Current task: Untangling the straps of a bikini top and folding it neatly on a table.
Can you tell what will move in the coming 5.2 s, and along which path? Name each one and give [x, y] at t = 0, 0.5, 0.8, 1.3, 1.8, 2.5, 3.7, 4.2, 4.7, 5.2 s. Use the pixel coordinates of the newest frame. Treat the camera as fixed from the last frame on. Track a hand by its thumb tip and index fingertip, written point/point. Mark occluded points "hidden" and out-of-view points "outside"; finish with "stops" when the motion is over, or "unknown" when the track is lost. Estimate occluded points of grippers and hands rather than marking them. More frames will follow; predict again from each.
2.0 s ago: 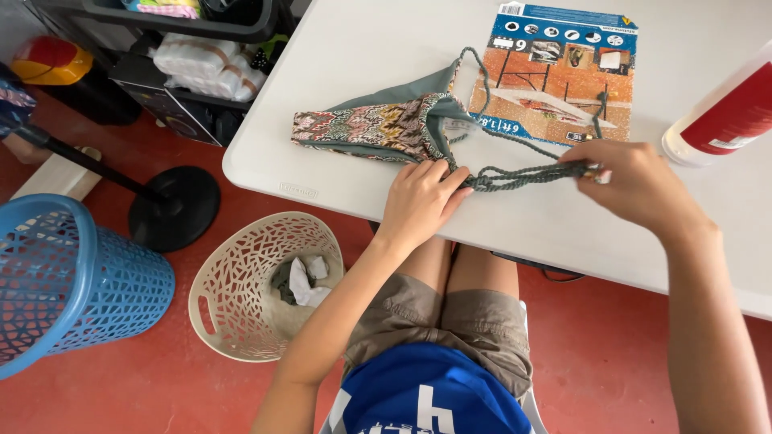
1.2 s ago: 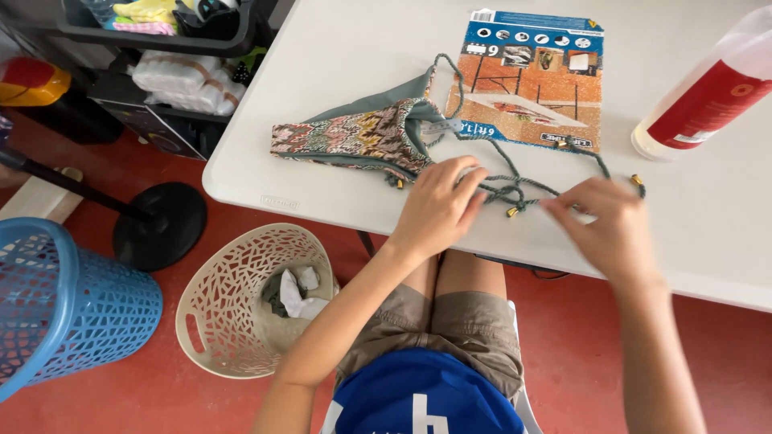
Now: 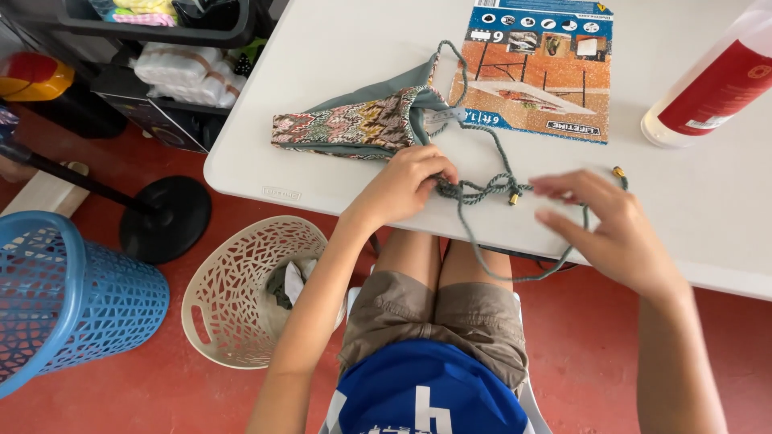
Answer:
patterned bikini piece with green cord straps: [374, 124] [373, 125] [373, 123] [376, 124] [386, 119] [398, 124] [398, 106] [401, 129] [396, 133] [384, 113]
left hand: [436, 180]/[454, 182] [431, 198]/[440, 197] [436, 210]/[444, 201] [445, 209]/[445, 198] [446, 204]/[443, 191] [411, 62]/[443, 37] [452, 150]/[450, 154] [425, 84]/[438, 72] [431, 97]/[446, 74] [472, 73]/[477, 54]
right hand: [539, 218]/[529, 193] [568, 168]/[551, 167] [526, 154]/[538, 159] [525, 76]/[523, 75] [530, 56]/[531, 49] [554, 45]/[530, 46] [566, 53]/[556, 41] [510, 77]/[505, 70] [545, 101]/[538, 101] [569, 73]/[575, 59]

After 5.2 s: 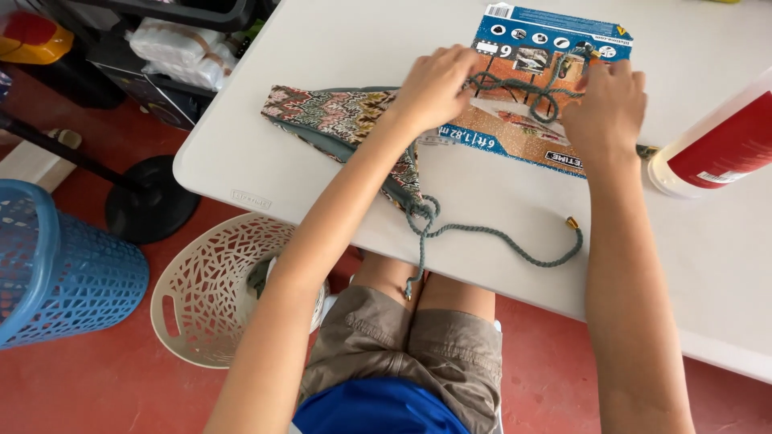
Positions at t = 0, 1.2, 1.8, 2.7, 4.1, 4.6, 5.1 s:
patterned bikini piece with green cord straps: [368, 123] [368, 123] [361, 122] [358, 123] [391, 135] [362, 122] [394, 132]
left hand: [466, 90]/[474, 71] [474, 84]/[483, 71] [481, 73]/[484, 74] [484, 76]/[489, 93] unknown
right hand: [571, 102]/[579, 88] [525, 82]/[521, 95] [574, 40]/[567, 51] [475, 90]/[476, 72] [510, 87]/[514, 104] [515, 88]/[515, 80] [566, 57]/[575, 53]

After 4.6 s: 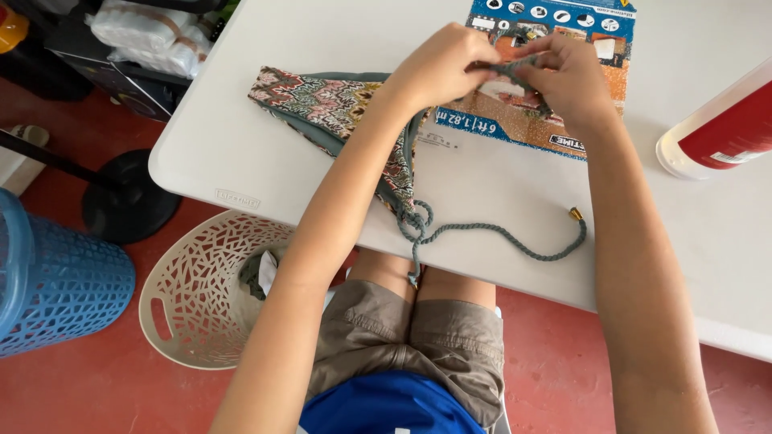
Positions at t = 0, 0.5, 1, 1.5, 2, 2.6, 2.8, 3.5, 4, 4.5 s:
patterned bikini piece with green cord straps: [352, 111] [387, 121] [386, 119] [351, 111] [347, 110] [346, 113] [344, 109] [379, 117] stops
left hand: [496, 73]/[486, 84] outside [386, 4]/outside [472, 67]/[441, 54] [460, 73]/[429, 70] [458, 66]/[447, 53] [450, 35]/[451, 47] [432, 36]/[449, 35] stops
right hand: [516, 69]/[517, 60] [571, 34]/[582, 29] outside [460, 34]/outside [447, 36]/[439, 31] [466, 11]/outside outside/[465, 15] [464, 50]/[473, 53] [464, 34]/[465, 43] [472, 43]/[460, 22]

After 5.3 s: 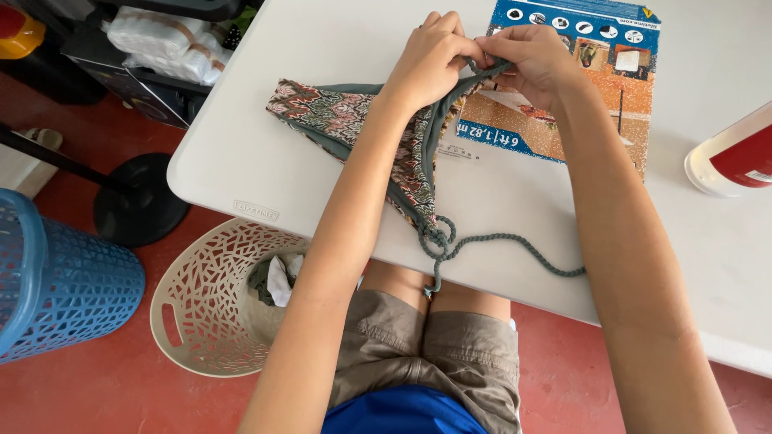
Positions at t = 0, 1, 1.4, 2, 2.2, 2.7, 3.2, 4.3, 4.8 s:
patterned bikini piece with green cord straps: [403, 135] [392, 127] [388, 127] [370, 123] [365, 124] [398, 132] [395, 131] [404, 132] [406, 131]
right hand: [477, 40]/[482, 55] [559, 19]/[594, 8] outside [514, 15]/[494, 21] [525, 36]/[545, 58] [469, 46]/[482, 46] [489, 64]/[489, 40] [493, 35]/[500, 53] unknown

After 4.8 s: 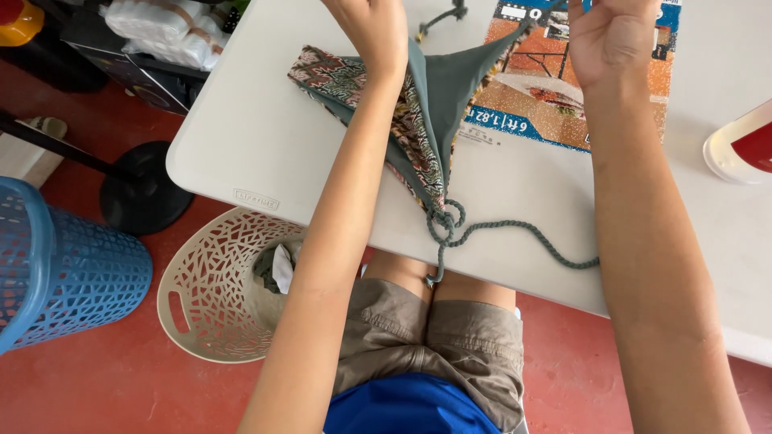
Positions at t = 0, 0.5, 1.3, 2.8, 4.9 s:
patterned bikini piece with green cord straps: [409, 118] [411, 117] [391, 100] [413, 106] [430, 90]

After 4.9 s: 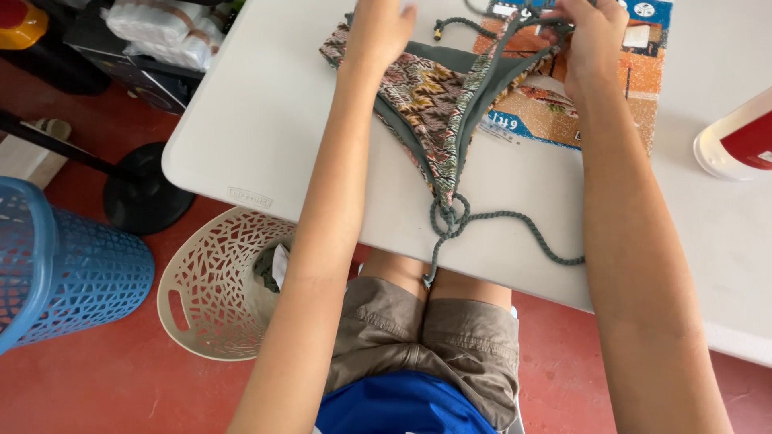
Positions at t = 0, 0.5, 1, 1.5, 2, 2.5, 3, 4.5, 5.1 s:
patterned bikini piece with green cord straps: [425, 94] [387, 107] [207, 211] [59, 362] outside outside outside [71, 137] [367, 71]
left hand: [418, 10]/outside [339, 89]/[319, 53] [102, 226]/[111, 222] [20, 396]/[10, 386] outside outside outside outside [314, 164]/[316, 160]
right hand: [562, 3]/[567, 2] [423, 56]/[459, 59] [238, 165]/[260, 148] [14, 332]/[34, 313] outside outside outside outside outside

